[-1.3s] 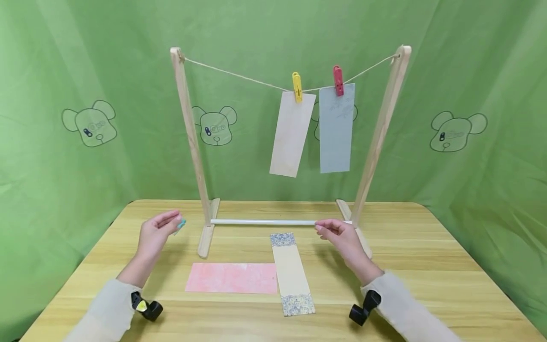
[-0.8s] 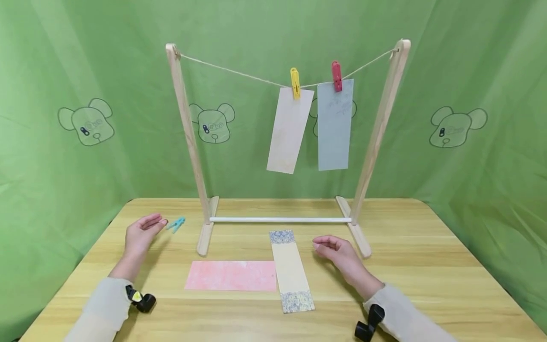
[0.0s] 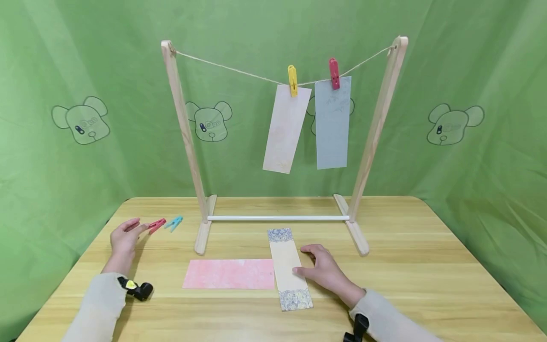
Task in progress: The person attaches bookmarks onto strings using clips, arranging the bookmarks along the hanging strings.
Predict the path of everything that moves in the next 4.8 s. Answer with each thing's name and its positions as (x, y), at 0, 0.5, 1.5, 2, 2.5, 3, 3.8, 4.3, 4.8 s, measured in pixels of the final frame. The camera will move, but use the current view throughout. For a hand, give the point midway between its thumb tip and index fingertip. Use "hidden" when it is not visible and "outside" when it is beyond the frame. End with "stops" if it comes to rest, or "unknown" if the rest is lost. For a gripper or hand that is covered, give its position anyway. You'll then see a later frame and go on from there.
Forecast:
cream bookmark with patterned ends: (289, 267) (289, 267) (290, 263) (294, 263) (292, 249) (280, 224) (262, 181) (260, 171) (258, 162)
red clothespin: (156, 225) (156, 225) (153, 221) (153, 216) (156, 207) (168, 184) (203, 134) (224, 100) (237, 72)
left hand: (160, 221) (161, 225) (164, 226) (162, 212) (165, 199) (181, 175) (217, 123) (237, 89) (248, 62)
right hand: (310, 258) (306, 263) (315, 264) (318, 256) (319, 244) (310, 225) (291, 190) (288, 180) (286, 173)

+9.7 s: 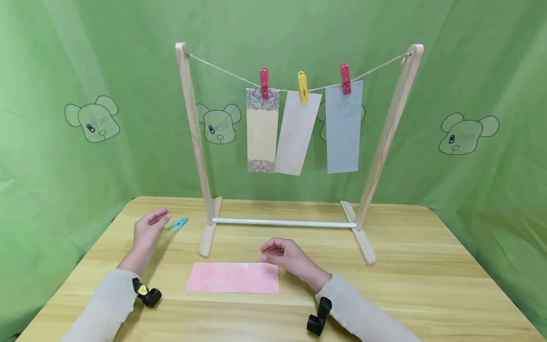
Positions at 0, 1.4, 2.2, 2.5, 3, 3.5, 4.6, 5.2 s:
pink bookmark: (233, 277) (238, 279) (246, 267) (247, 247) (245, 220) (241, 205) (244, 181) (239, 169)
blue clothespin: (179, 224) (179, 224) (182, 214) (183, 208) (196, 194) (198, 182) (208, 133) (218, 109)
left hand: (185, 212) (193, 227) (191, 211) (193, 201) (207, 189) (212, 172) (222, 122) (232, 97)
right hand: (274, 252) (274, 272) (285, 263) (285, 251) (281, 232) (277, 221) (275, 201) (269, 191)

